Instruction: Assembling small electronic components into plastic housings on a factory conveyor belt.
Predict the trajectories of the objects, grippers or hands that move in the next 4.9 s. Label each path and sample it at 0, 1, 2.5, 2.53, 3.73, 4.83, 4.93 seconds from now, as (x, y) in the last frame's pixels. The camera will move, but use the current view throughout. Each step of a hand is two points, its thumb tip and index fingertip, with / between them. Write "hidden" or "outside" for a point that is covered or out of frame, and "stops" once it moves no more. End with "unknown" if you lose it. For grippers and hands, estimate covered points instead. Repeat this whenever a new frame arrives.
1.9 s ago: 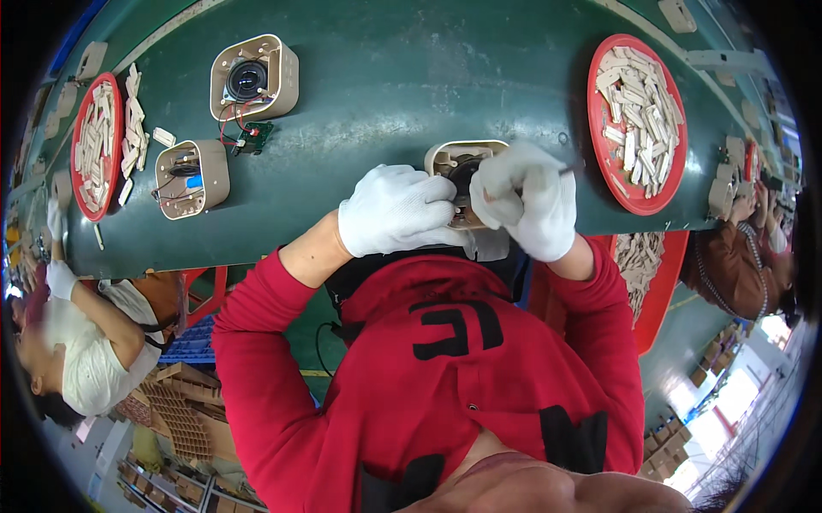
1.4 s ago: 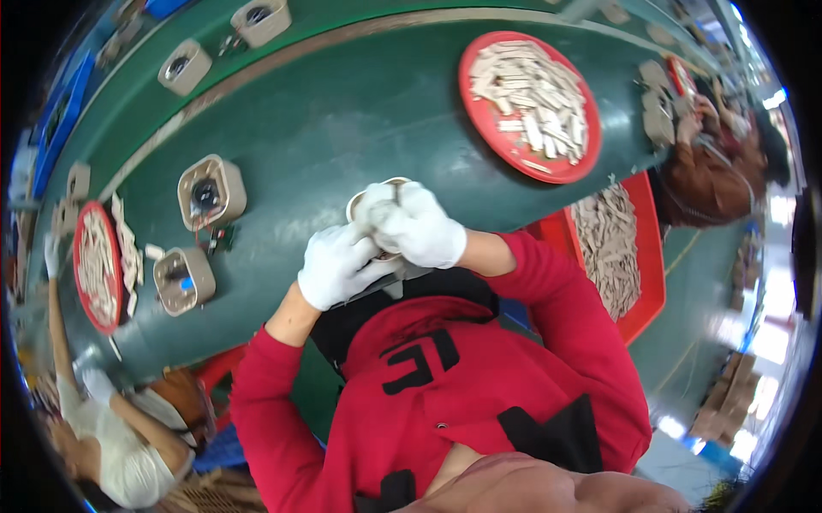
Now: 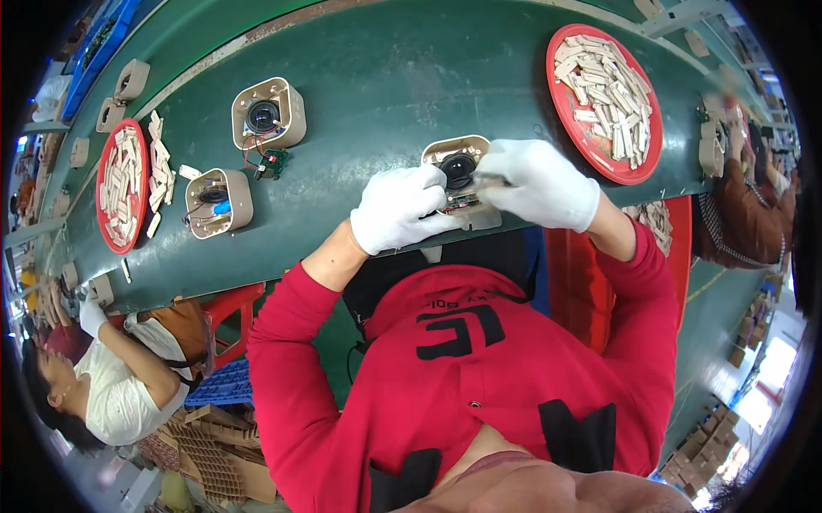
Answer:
beige speaker housing with wired circuit board: (459, 174) (458, 174) (448, 107) (442, 91) outside hidden hidden
beige speaker housing with wired circuit board: hidden hidden outside outside outside (495, 148) (486, 146)
thin metal tool: (488, 181) hidden hidden hidden (542, 157) (496, 149) (490, 148)
small clear plastic sheet: (483, 218) (483, 218) (533, 153) (535, 151) (508, 139) (457, 235) (457, 235)
left hand: (453, 225)/(429, 207) (449, 223)/(433, 205) (437, 149)/(443, 140) (432, 132)/(439, 124) (496, 19)/(493, 13) (395, 178)/(391, 137) (388, 183)/(397, 145)
right hand: (486, 188)/(485, 176) (476, 206)/(472, 197) (538, 170)/(534, 160) (545, 160)/(540, 149) (523, 148)/(514, 144) (516, 176)/(481, 151) (499, 159)/(480, 141)

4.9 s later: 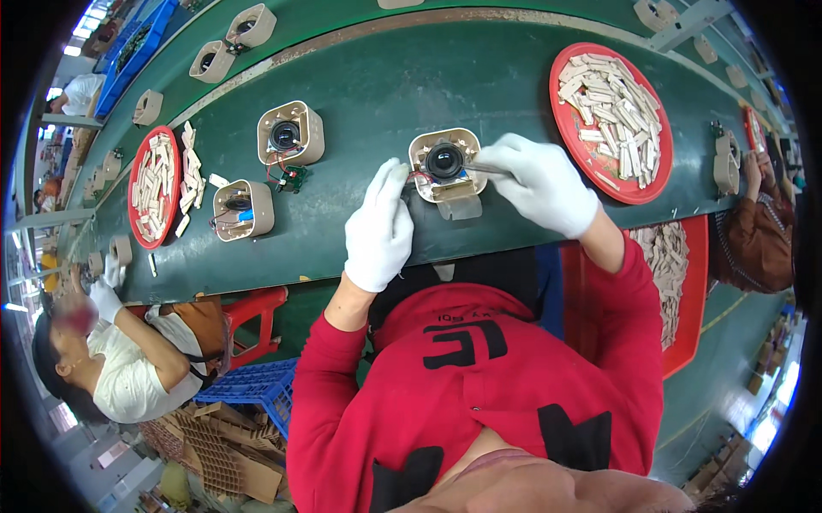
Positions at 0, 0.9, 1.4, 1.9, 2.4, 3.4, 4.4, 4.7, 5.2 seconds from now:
beige speaker housing with wired circuit board: (446, 164) (426, 175) (454, 183) (468, 168) (468, 161) (455, 182) (441, 176) (405, 144) (502, 166)
thin metal tool: (488, 169) (462, 138) (463, 175) (448, 179) (451, 184) (456, 167) (543, 133) (501, 141) (478, 149)
left hand: (395, 201)/(403, 166) (420, 193)/(421, 177) (431, 245)/(438, 234) (421, 237)/(427, 231) (422, 242)/(433, 236) (433, 254)/(447, 210) (464, 246)/(441, 228) (469, 238)/(443, 224) (462, 236)/(439, 226)
right hand: (497, 179)/(478, 162) (465, 149)/(451, 132) (464, 182)/(450, 163) (468, 186)/(449, 166) (461, 190)/(446, 171) (466, 174)/(451, 162) (497, 145)/(475, 140) (473, 152)/(464, 187) (455, 159)/(454, 191)

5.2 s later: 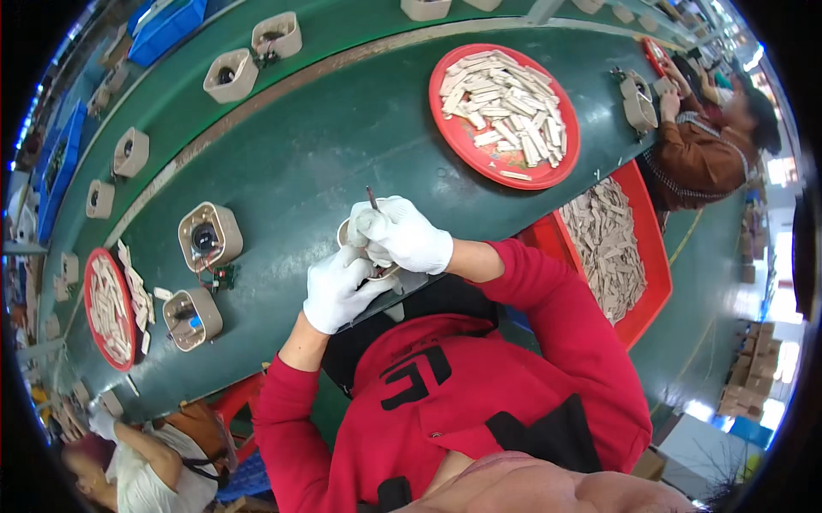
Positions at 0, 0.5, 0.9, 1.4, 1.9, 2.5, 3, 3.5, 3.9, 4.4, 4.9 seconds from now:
beige speaker housing with wired circuit board: (363, 244) (387, 237) (366, 257) (349, 271) (352, 264) (350, 274) (284, 157) (234, 60) stops
beige speaker housing with wired circuit board: (130, 151) (130, 151) (130, 151) (130, 151) (130, 151) (130, 151) (130, 151) (182, 90) (220, 91) (307, 322) (326, 270)
thin metal tool: (372, 200) (379, 215) (383, 225) (388, 237) hidden hidden (483, 182) (469, 180) (460, 179) (469, 155) (352, 241)
small clear plastic sheet: (407, 278) (407, 278) (407, 278) (407, 278) (407, 278) (413, 236) (417, 201) (413, 204) (415, 200) (416, 183) (397, 229)
small beige strip: hidden hidden (505, 123) (387, 255) hidden hidden hidden hidden hidden hidden hidden
left hand: (391, 280)/(366, 278) (381, 275)/(365, 273) (390, 277)/(365, 273) (392, 273)/(371, 259) (388, 273)/(391, 256) (395, 274)/(390, 263) (335, 163)/(340, 145) (204, 78)/(200, 76) (239, 80)/(238, 84) (395, 265)/(380, 241) (332, 261)/(301, 235)
right hand: (352, 218)/(363, 247) (500, 135)/(507, 134) (509, 126)/(513, 130) (399, 246)/(390, 239) (394, 247)/(390, 240) (417, 264)/(410, 252) (449, 178)/(435, 176) (433, 199)/(426, 198) (435, 185)/(430, 195) (435, 172)/(430, 177) (380, 252)/(365, 241)

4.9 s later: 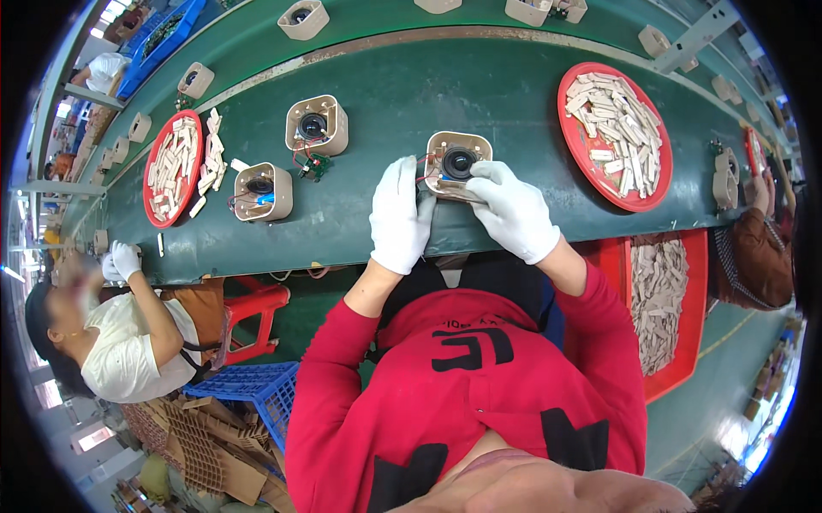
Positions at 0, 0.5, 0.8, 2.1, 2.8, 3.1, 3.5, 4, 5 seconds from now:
beige speaker housing with wired circuit board: (459, 164) (462, 146) (464, 146) (471, 165) (468, 165) (467, 167) (467, 170) (465, 173) (471, 153)
thin metal tool: (456, 181) (492, 135) (479, 159) (461, 172) (462, 176) (460, 177) (460, 179) (459, 181) (473, 167)
small clear plastic sheet: (508, 182) (475, 221) stops
left hand: (425, 197)/(409, 159) (393, 191)/(404, 166) (409, 194)/(412, 173) (440, 228)/(441, 220) (438, 230)/(449, 222) (431, 228)/(440, 221) (438, 224)/(437, 218) (436, 231)/(443, 224) (449, 225)/(457, 211)
right hand: (477, 202)/(468, 185) (493, 168)/(485, 134) (481, 175)/(466, 152) (473, 183)/(464, 160) (473, 186)/(464, 161) (476, 186)/(461, 162) (476, 187)/(460, 163) (475, 187)/(461, 163) (478, 176)/(464, 156)

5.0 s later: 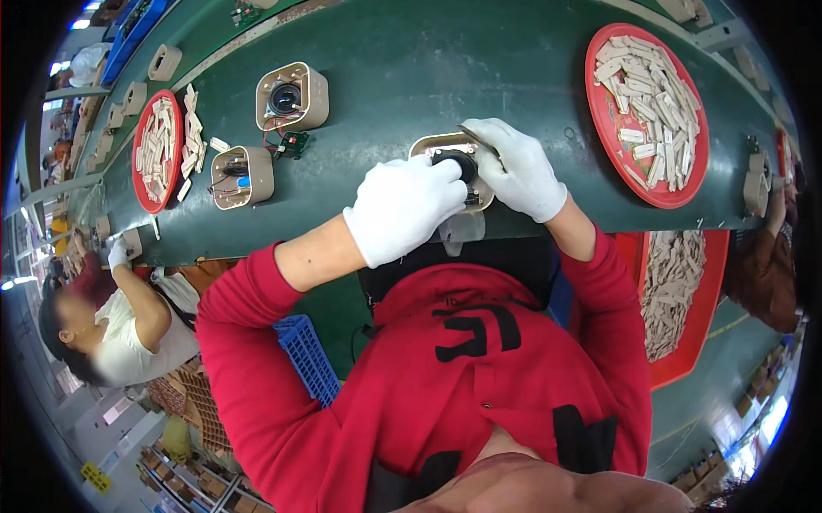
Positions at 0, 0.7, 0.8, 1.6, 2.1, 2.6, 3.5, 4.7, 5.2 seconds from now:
beige speaker housing with wired circuit board: (452, 172) (442, 173) (443, 172) (477, 149) (492, 173) (486, 185) (481, 188) (496, 168) (478, 183)
thin metal tool: (477, 139) (476, 141) (476, 141) (476, 152) (539, 139) hidden hidden hidden hidden
small clear plastic sheet: (462, 230) (462, 230) (462, 230) (462, 230) (462, 230) (462, 230) (462, 230) (462, 230) (495, 215)
small beige strip: hidden hidden hidden hidden hidden hidden (489, 160) (469, 187) hidden
left hand: (445, 208)/(455, 194) (435, 223)/(422, 205) (436, 223)/(423, 205) (456, 217)/(434, 201) (459, 194)/(439, 187) (458, 205)/(440, 196) (469, 205)/(446, 191) (465, 195)/(462, 176) (464, 205)/(474, 195)
right hand: (483, 150)/(466, 125) (489, 150)/(469, 129) (490, 150)/(470, 129) (447, 178)/(443, 173) (513, 142)/(493, 166) (631, 111)/(639, 120) (495, 153)/(491, 139) (483, 179)/(488, 172) (507, 208)/(490, 193)

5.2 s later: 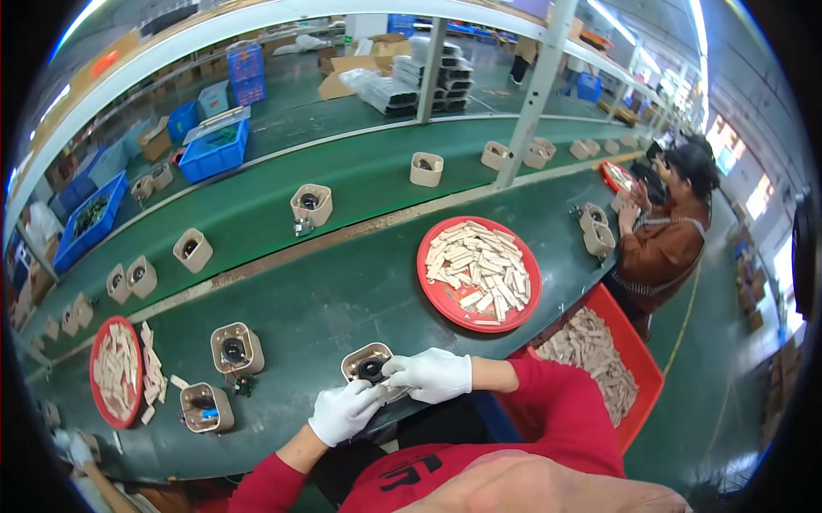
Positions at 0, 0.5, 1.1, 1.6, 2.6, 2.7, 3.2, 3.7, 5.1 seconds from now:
beige speaker housing with wired circuit board: (371, 371) (375, 365) (306, 247) (314, 215) (314, 215) (314, 215) (314, 215) (314, 215) hidden
beige speaker housing with wired circuit board: (236, 349) (236, 349) (236, 349) (236, 349) (236, 349) (236, 349) (338, 363) (351, 365) (356, 380)
thin metal tool: hidden hidden hidden (423, 356) (402, 363) (389, 367) hidden hidden (368, 363)
small clear plastic sheet: (394, 391) (398, 372) (403, 351) (404, 349) (365, 373) (360, 376) (344, 391) stops
left hand: (378, 402)/(381, 392) (384, 396)/(379, 390) (316, 261)/(313, 263) (302, 253)/(298, 229) (301, 321)/(301, 296) (279, 360)/(258, 333) (318, 384)/(299, 354) (319, 407)/(306, 383) (355, 410)/(355, 403)
right hand: (407, 391)/(392, 386) (397, 388)/(398, 382) (424, 353)/(412, 344) (415, 361)/(410, 354) (394, 365)/(378, 361) (381, 371)/(366, 363) (372, 393)/(348, 367) (374, 345)/(359, 332) (378, 363)/(360, 347)

